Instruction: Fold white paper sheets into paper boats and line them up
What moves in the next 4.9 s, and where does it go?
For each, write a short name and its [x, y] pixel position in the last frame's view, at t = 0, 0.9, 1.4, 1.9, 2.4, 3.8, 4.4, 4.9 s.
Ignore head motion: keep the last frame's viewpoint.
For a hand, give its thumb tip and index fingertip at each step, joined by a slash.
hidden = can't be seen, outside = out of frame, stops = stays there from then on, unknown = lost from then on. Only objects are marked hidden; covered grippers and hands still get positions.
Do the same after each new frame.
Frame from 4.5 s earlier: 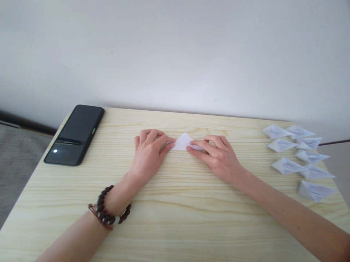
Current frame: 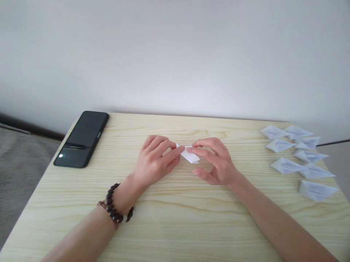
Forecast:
folded white paper sheet: [188, 154] [200, 147] [186, 151] [183, 150] [187, 152] [186, 152] [188, 151] [184, 146]
left hand: [177, 153]/[185, 150] [169, 150]/[171, 155] [178, 146]/[177, 137] [183, 152]/[182, 145] [177, 152]/[183, 153] [184, 156]/[190, 152] [185, 158]/[188, 157] [178, 151]/[180, 151]
right hand: [193, 168]/[189, 151] [208, 144]/[207, 149] [201, 156]/[190, 151] [198, 153]/[193, 153] [197, 157]/[192, 155] [197, 153]/[193, 151] [194, 155]/[193, 154] [202, 149]/[202, 148]

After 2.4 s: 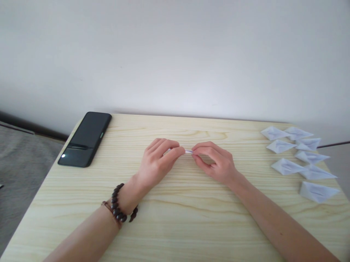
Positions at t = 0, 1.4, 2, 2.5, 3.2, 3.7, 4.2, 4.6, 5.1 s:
folded white paper sheet: [188, 152] [187, 152] [188, 151] [185, 146] [191, 146] [186, 152] [177, 156] [174, 164] [172, 164]
left hand: [178, 152]/[184, 153] [185, 156]/[190, 152] [185, 158]/[188, 157] [178, 151]/[181, 151] [179, 156]/[192, 149] [187, 157]/[190, 150] [187, 155]/[188, 156] [187, 154]/[186, 159] [187, 154]/[185, 160]
right hand: [197, 157]/[192, 155] [198, 153]/[194, 151] [195, 155]/[193, 154] [202, 149]/[202, 148] [200, 152]/[197, 152] [198, 154]/[195, 149] [197, 160]/[191, 159] [196, 162]/[190, 160] [194, 163]/[186, 160]

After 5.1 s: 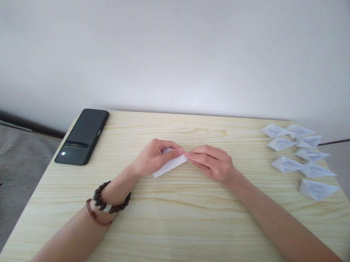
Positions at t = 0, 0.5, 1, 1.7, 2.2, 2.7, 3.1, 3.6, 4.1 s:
folded white paper sheet: [170, 162] [176, 162] [176, 167] [175, 163] [184, 149] [190, 151] [191, 152] [188, 150] [191, 152]
left hand: [185, 152]/[184, 158] [188, 158]/[187, 161] [188, 161]/[188, 165] [187, 158]/[187, 161] [181, 157]/[176, 147] [182, 159]/[171, 152] [178, 154]/[180, 149] [174, 151]/[178, 151] [174, 152]/[177, 153]
right hand: [193, 161]/[185, 158] [192, 161]/[194, 163] [195, 165]/[201, 172] [194, 162]/[198, 170] [205, 154]/[200, 154] [198, 158]/[198, 155] [198, 159]/[200, 157] [198, 157]/[199, 157] [196, 156]/[193, 153]

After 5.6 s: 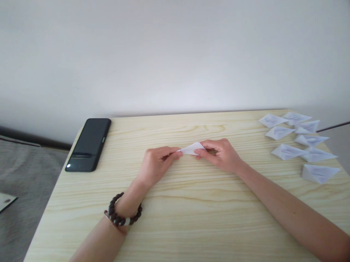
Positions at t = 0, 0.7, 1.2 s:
folded white paper sheet: [192, 148] [190, 145] [187, 143]
right hand: [197, 152]/[193, 153] [197, 151]/[191, 145] [199, 146]/[194, 149]

